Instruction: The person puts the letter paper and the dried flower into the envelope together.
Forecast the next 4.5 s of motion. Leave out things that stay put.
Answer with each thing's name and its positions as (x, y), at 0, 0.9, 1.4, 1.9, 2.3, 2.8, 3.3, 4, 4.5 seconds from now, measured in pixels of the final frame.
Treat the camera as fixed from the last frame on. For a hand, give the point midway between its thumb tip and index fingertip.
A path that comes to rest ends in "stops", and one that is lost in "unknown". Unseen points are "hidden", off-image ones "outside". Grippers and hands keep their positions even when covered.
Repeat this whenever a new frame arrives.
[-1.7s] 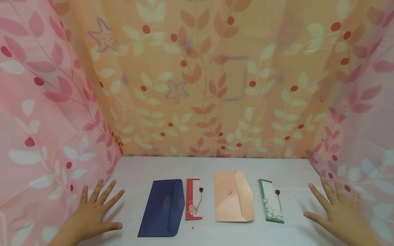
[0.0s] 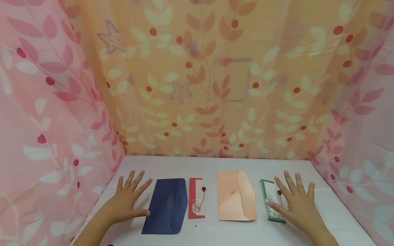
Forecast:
left hand: (148, 197) (166, 195) (170, 198) (172, 201) (172, 204) (173, 206) stops
right hand: (273, 193) (254, 192) (242, 193) (225, 197) (212, 199) (199, 202) (190, 203) (182, 203) (178, 205)

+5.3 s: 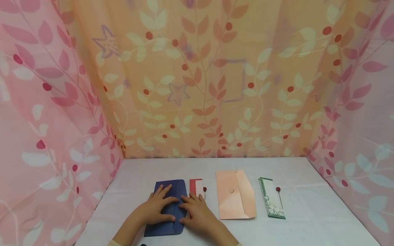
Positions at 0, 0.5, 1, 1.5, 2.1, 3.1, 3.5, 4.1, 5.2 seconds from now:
red-bordered letter paper: (196, 189) (196, 189) (196, 189) (196, 189) (196, 189) (196, 189) (199, 196) (199, 198) (200, 200)
left hand: (176, 211) (172, 210) (167, 210) stops
right hand: (178, 216) (177, 216) (178, 214) (177, 214) (186, 202) (200, 202) (200, 207) (200, 207) (203, 205)

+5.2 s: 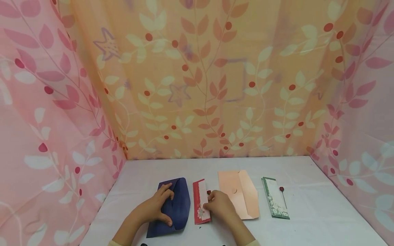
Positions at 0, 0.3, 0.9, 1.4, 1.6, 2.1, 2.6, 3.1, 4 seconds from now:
red-bordered letter paper: (201, 201) (202, 201) (199, 191) (194, 193) (190, 200) (187, 201) (183, 202) (181, 203) (177, 204)
right hand: (206, 205) (206, 203) (204, 195) (197, 198) (195, 201) (191, 201) (188, 202) (185, 203) (179, 204)

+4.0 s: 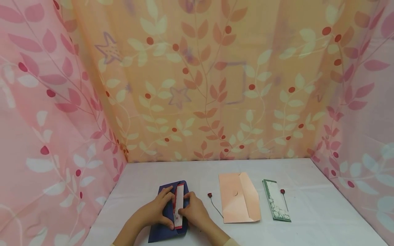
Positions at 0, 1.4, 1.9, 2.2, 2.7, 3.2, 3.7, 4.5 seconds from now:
right hand: (180, 206) (174, 206) (173, 206) (173, 206) (172, 207) (171, 211) (175, 204) (197, 194)

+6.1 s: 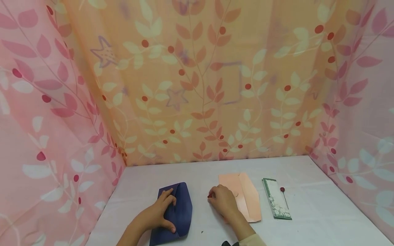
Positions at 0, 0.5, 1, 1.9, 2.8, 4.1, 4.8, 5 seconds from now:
dried red rose: (211, 197) (210, 204) (208, 198) (196, 197) (186, 196) (177, 198) hidden hidden
right hand: (209, 199) (207, 194) (208, 189) (197, 190) (184, 194) (174, 201) (172, 204) (172, 205)

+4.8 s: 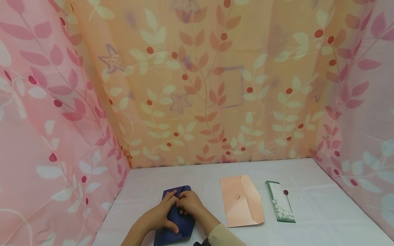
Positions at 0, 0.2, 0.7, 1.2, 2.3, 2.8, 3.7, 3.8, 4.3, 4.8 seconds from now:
right hand: (175, 205) (175, 206) (176, 206) (175, 205) (179, 205) (184, 208) (193, 210) (194, 210) (201, 208) (212, 207)

